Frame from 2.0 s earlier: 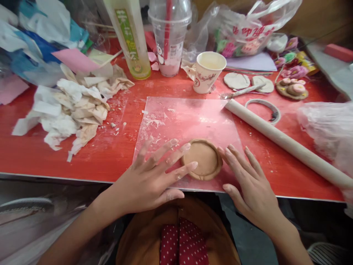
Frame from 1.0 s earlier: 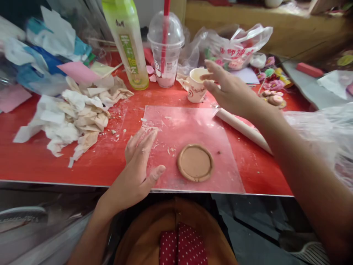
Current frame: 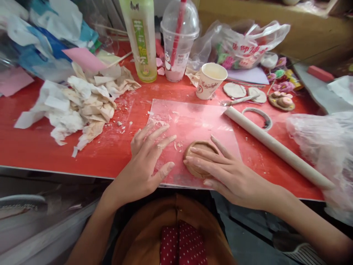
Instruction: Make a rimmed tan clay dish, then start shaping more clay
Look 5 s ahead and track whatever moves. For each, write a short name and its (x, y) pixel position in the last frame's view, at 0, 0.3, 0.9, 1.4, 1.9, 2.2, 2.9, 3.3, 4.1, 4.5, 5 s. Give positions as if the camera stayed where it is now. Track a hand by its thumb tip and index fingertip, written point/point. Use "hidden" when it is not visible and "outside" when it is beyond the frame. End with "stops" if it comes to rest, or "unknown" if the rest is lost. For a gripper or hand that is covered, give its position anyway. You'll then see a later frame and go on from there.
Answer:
right hand: (205, 182)/(189, 161) (201, 177)/(185, 160) (200, 182)/(183, 164) (198, 176)/(181, 160) (198, 178)/(182, 162) (197, 174)/(182, 157) (198, 180)/(183, 155) (199, 181)/(187, 154) (221, 76)/(210, 68) (218, 80)/(209, 68) (199, 154)/(186, 143)

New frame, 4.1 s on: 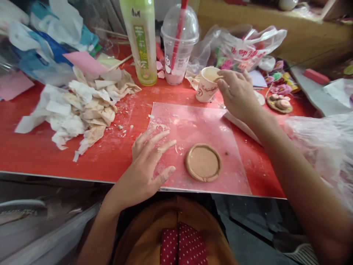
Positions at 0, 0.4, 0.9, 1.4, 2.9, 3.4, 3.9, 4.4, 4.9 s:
left hand: (171, 166)/(175, 144) (171, 167)/(175, 144) (171, 165)/(174, 143) (170, 165)/(173, 143) (170, 165)/(173, 146) (171, 165)/(174, 147) (178, 180)/(192, 165) (179, 182)/(193, 166) (181, 177)/(182, 150)
right hand: (221, 80)/(210, 72) (218, 85)/(210, 73) (200, 158)/(188, 146) (200, 156)/(190, 145) (203, 184)/(197, 156) (193, 192)/(192, 158) (212, 181)/(210, 149) (219, 180)/(219, 152) (206, 185)/(204, 156)

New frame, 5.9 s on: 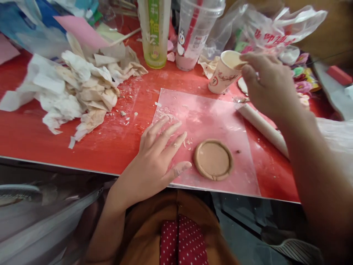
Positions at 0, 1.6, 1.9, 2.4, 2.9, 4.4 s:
left hand: (188, 165)/(186, 137) (166, 151)/(181, 139) (170, 152)/(183, 141) (173, 152)/(183, 142) (174, 152)/(183, 142) (176, 152)/(181, 143)
right hand: (245, 70)/(239, 58) (238, 146)/(223, 133) (249, 176)/(240, 155) (248, 191)/(244, 172) (250, 191)/(248, 170) (344, 77)/(296, 72)

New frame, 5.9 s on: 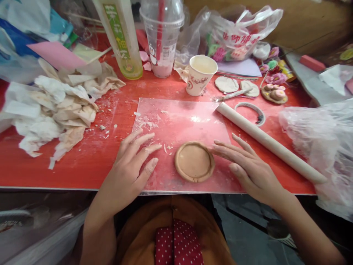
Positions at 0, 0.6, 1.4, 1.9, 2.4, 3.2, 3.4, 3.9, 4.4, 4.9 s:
right hand: (228, 166)/(212, 149) (231, 175)/(218, 155) (230, 195)/(220, 173) (231, 193)/(223, 170) (224, 189)/(217, 165) (226, 191)/(219, 168) (225, 182)/(217, 157) (267, 144)/(241, 123) (201, 76)/(201, 57) (203, 68)/(199, 63)

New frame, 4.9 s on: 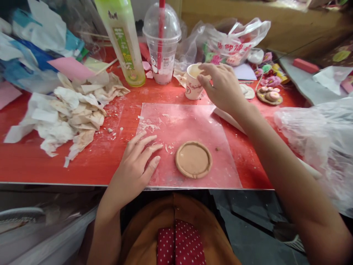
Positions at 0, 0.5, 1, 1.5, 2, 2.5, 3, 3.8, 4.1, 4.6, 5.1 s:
left hand: (157, 158)/(162, 148) (157, 158)/(162, 149) (157, 159)/(162, 149) (157, 159)/(161, 148) (157, 158)/(161, 148) (179, 181)/(188, 171) (179, 181)/(188, 166) (154, 154)/(161, 146) stops
right hand: (198, 75)/(196, 71) (191, 169)/(174, 162) (195, 183)/(174, 169) (207, 180)/(181, 168) (219, 186)/(190, 170) (204, 187)/(193, 171) (212, 185)/(203, 162) (194, 73)/(200, 60) (209, 79)/(207, 66) (214, 192)/(202, 174) (211, 198)/(205, 178)

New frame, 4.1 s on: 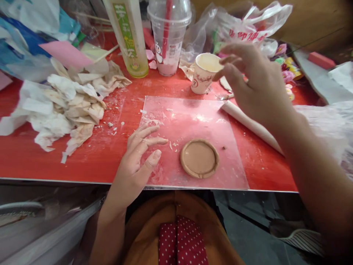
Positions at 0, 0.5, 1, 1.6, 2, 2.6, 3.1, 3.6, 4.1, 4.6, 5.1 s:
right hand: (224, 70)/(220, 54) (221, 194)/(210, 174) (216, 199)/(213, 179) (208, 197)/(210, 177) (208, 193)/(209, 176) (199, 196)/(199, 179) (201, 194)/(200, 180) (211, 192)/(212, 176) (201, 196)/(202, 180) (201, 192)/(199, 178) (207, 184)/(204, 160)

